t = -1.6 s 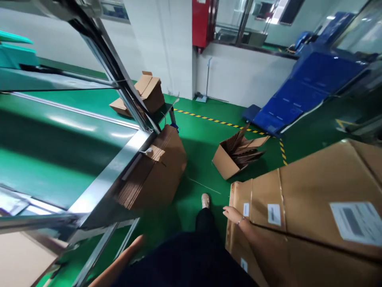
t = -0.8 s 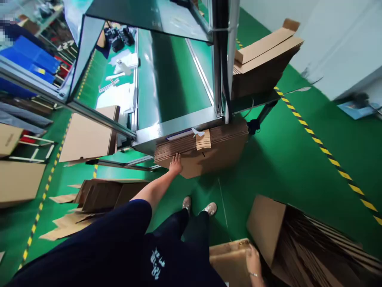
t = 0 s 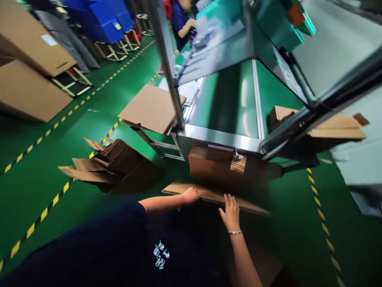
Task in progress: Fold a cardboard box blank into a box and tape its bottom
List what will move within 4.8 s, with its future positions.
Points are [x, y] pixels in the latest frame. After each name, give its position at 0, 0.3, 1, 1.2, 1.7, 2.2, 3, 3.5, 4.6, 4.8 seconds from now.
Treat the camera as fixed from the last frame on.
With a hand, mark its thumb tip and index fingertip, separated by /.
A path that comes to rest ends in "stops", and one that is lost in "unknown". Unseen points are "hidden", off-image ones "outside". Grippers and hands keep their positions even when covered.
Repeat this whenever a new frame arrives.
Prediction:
brown cardboard box blank: [212, 199] [191, 205] [86, 225] [63, 218] [29, 195] [54, 150] [96, 111] [118, 76] [137, 81] [138, 82]
left hand: [198, 203]/[198, 199] [163, 212]/[162, 214] outside outside outside outside [13, 106]/[26, 109] [58, 59]/[67, 64] [102, 28]/[105, 30] [105, 29]/[108, 30]
right hand: [221, 213]/[222, 200] [195, 213]/[187, 208] [14, 231]/[29, 228] outside outside outside [33, 63]/[42, 61] [57, 23]/[66, 21] [95, 34]/[98, 33] [95, 31]/[99, 35]

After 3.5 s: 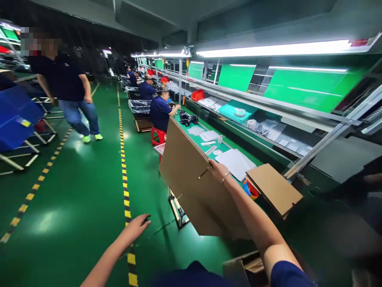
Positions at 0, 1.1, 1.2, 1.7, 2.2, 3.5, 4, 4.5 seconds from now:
brown cardboard box blank: [194, 183] [192, 157] [193, 158] [184, 155] [189, 155] [190, 169] stops
left hand: [149, 221]/[152, 218] [180, 147]/[180, 148] [180, 147]/[180, 146] [179, 134]/[179, 137] [181, 137]/[185, 136] [195, 166]/[201, 164] [167, 153]/[169, 157] [176, 153]/[174, 152]
right hand: [208, 168]/[206, 161] [196, 157]/[194, 154] [196, 154]/[195, 155] [200, 159]/[200, 161] unknown

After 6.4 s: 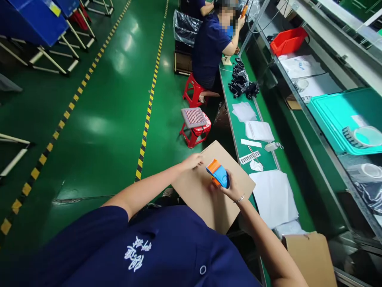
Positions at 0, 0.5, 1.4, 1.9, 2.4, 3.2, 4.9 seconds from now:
blue and orange tape dispenser: [218, 174] [214, 171] [204, 166] [205, 166] [212, 171] [258, 223] [255, 242]
left hand: [207, 155]/[207, 158] [212, 160]/[208, 161] [191, 153]/[190, 156] [188, 157]/[188, 158] [202, 157]/[199, 158] [239, 192]/[242, 183] [248, 226]/[248, 221]
right hand: [218, 185]/[222, 170] [218, 185]/[221, 166] [211, 178]/[212, 163] [212, 178]/[212, 163] [214, 180]/[214, 164] [254, 230]/[250, 208] [244, 243]/[249, 232]

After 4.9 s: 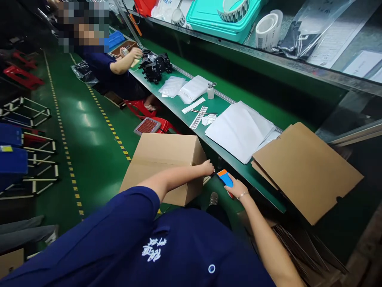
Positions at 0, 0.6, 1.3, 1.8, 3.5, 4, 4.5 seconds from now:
brown cardboard box blank: [164, 166] [164, 166] [164, 166] [163, 166] [157, 166] [88, 143] [122, 160]
blue and orange tape dispenser: [226, 179] [195, 192] [186, 195] [167, 275] hidden hidden [97, 193]
left hand: [219, 171]/[219, 167] [200, 157]/[199, 161] [200, 131]/[201, 129] [200, 134]/[197, 138] [135, 176]/[136, 176] [94, 159]/[97, 160] [129, 127]/[135, 129]
right hand: [226, 187]/[229, 175] [190, 203]/[206, 190] [180, 200]/[198, 189] [156, 278]/[178, 256] unknown

